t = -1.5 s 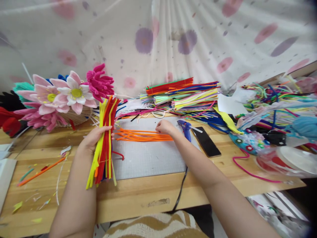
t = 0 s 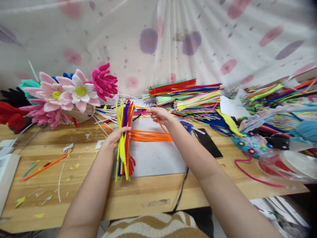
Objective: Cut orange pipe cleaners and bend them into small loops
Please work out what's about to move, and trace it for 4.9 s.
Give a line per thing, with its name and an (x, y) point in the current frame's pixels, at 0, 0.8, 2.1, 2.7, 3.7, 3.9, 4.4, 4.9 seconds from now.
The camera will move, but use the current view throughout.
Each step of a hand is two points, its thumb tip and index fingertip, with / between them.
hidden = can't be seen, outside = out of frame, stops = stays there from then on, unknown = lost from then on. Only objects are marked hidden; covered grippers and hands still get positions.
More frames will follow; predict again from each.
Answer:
yellow and red pipe cleaner bundle: (124, 138) (116, 134) (149, 88) (183, 94) (183, 90) (183, 90) (184, 92) (183, 94)
blue and multicolor pipe cleaner bundle: (199, 89) (199, 89) (199, 89) (199, 89) (196, 89) (200, 74) (198, 94) (196, 90)
orange pipe cleaner: (141, 127) (147, 131) hidden hidden hidden hidden hidden hidden
left hand: (131, 129)/(131, 128) (116, 117)/(119, 114) (160, 93)/(160, 93) (178, 114)/(181, 108) (186, 110)/(194, 102) (184, 107)/(191, 99) (182, 104)/(184, 94) (172, 107)/(176, 99)

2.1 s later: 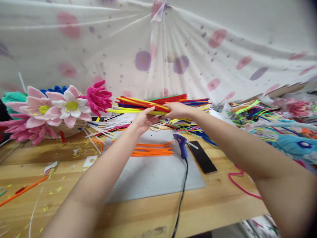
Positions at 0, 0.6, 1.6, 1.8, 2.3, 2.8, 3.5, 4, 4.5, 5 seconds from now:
yellow and red pipe cleaner bundle: (144, 107) (177, 110) stops
blue and multicolor pipe cleaner bundle: (191, 102) (191, 102) (187, 103) (191, 91) (190, 109) (188, 105) (172, 130) (143, 154) (135, 150) (130, 153)
small bunch of orange pipe cleaners: hidden hidden hidden hidden hidden hidden hidden hidden (138, 141) (134, 147)
left hand: (155, 109)/(154, 109) (172, 128)/(175, 122) (180, 124)/(187, 116) (178, 120)/(184, 112) (176, 117)/(178, 108) (167, 120)/(170, 113) (155, 114)/(159, 118) (147, 143)/(147, 142) (137, 140)/(138, 136) (133, 140)/(134, 140)
right hand: (165, 117)/(162, 112) (191, 118)/(185, 113) (185, 106)/(181, 103) (189, 93)/(187, 89) (187, 107)/(183, 103) (189, 106)/(184, 102) (154, 113)/(154, 113) (139, 133)/(141, 131) (136, 137)/(137, 138) (134, 140)/(135, 138)

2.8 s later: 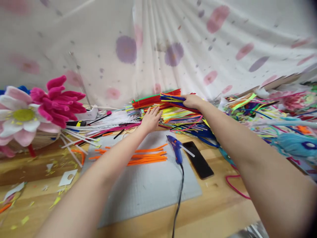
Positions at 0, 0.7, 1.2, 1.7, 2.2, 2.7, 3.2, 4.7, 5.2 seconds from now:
blue and multicolor pipe cleaner bundle: (182, 103) (163, 145) (126, 180) (117, 170) (110, 174) (102, 166) (90, 169) (98, 166) (99, 163)
small bunch of orange pipe cleaners: hidden hidden hidden (123, 154) (118, 162) (134, 142) (119, 173) (115, 154) (114, 153)
left hand: (159, 121)/(163, 112) (143, 119)/(148, 122) (135, 153)/(135, 151) (124, 149)/(125, 144) (119, 150)/(120, 148) (109, 153)/(114, 146) (96, 149)/(102, 143) (103, 157)/(110, 149) (105, 156)/(109, 149)
right hand: (183, 104)/(178, 100) (141, 117)/(142, 116) (125, 141)/(128, 139) (122, 145)/(124, 146) (120, 149)/(121, 147) (127, 135)/(127, 137) (115, 175)/(119, 171) (109, 155)/(113, 155) (108, 158)/(111, 158)

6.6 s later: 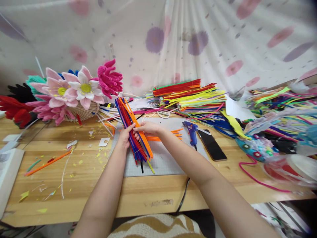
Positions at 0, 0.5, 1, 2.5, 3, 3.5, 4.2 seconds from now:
blue and multicolor pipe cleaner bundle: (132, 131) (130, 131) (124, 130) (126, 133) (127, 127) (127, 128) (123, 127)
small bunch of orange pipe cleaners: (139, 129) (143, 129) (146, 131) (160, 133) hidden hidden hidden
orange pipe cleaner: hidden hidden hidden hidden hidden (133, 131) (138, 125)
left hand: (137, 124)/(134, 131) (137, 126)/(135, 124) (125, 122)/(123, 123) (116, 119)/(125, 115) (135, 127)/(132, 123) (134, 129)/(132, 121) (128, 124)/(126, 120)
right hand: (133, 128)/(134, 132) (136, 129)/(137, 129) (144, 131)/(148, 135) (133, 135)/(136, 132) (134, 131)/(136, 130) (134, 135)/(135, 135) (139, 122)/(139, 123)

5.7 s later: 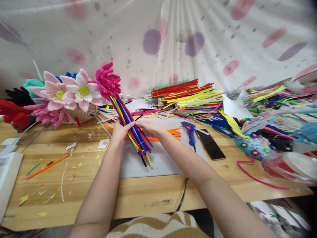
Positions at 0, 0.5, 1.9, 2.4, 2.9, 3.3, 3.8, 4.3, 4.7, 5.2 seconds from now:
blue and multicolor pipe cleaner bundle: (131, 127) (132, 125) hidden (184, 92) stops
red, orange and green pipe cleaner bundle: (175, 87) (175, 87) (175, 87) (175, 87) (172, 83) (173, 78) (164, 64) (154, 88) (149, 96) (136, 107)
pale pink pipe cleaner: hidden hidden hidden hidden hidden hidden hidden (165, 100) (163, 100) (175, 80)
left hand: (135, 122)/(129, 118) (132, 126)/(129, 120) (136, 115)/(135, 113) (147, 108)/(146, 105) (158, 92)/(158, 87) (159, 84)/(156, 80) (144, 95)/(143, 95) (146, 116)/(147, 117) (144, 122)/(144, 121) (134, 129)/(134, 128)

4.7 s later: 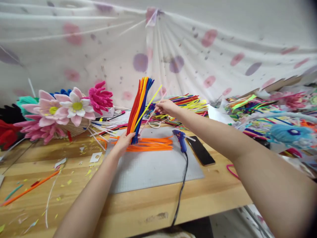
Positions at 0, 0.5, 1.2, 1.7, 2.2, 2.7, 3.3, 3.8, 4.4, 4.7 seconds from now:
red, orange and green pipe cleaner bundle: (139, 109) (128, 120) (114, 147) (119, 153) (124, 147) (120, 148) (124, 147) (124, 148) (122, 149) (111, 148)
pale pink pipe cleaner: (154, 111) (163, 94) hidden hidden hidden hidden hidden hidden hidden hidden
small bunch of orange pipe cleaners: hidden hidden hidden hidden (131, 141) (132, 139) (135, 142) (136, 142) (135, 139) (142, 132)
left hand: (136, 133)/(137, 132) (127, 140)/(127, 139) (120, 140)/(125, 141) (127, 145)/(130, 143) (132, 145)/(131, 142) (128, 145)/(127, 142) (130, 142)/(130, 140) (129, 146)/(129, 141) (130, 146)/(129, 141) (116, 143)/(115, 141)
right hand: (155, 105)/(155, 106) (163, 89)/(160, 92) (116, 143)/(117, 141) (130, 147)/(132, 146) (133, 149)/(134, 148) (134, 141)/(134, 143) (129, 149)/(132, 149) (132, 148)/(133, 150) (133, 138)/(134, 142) (145, 136)/(149, 139)

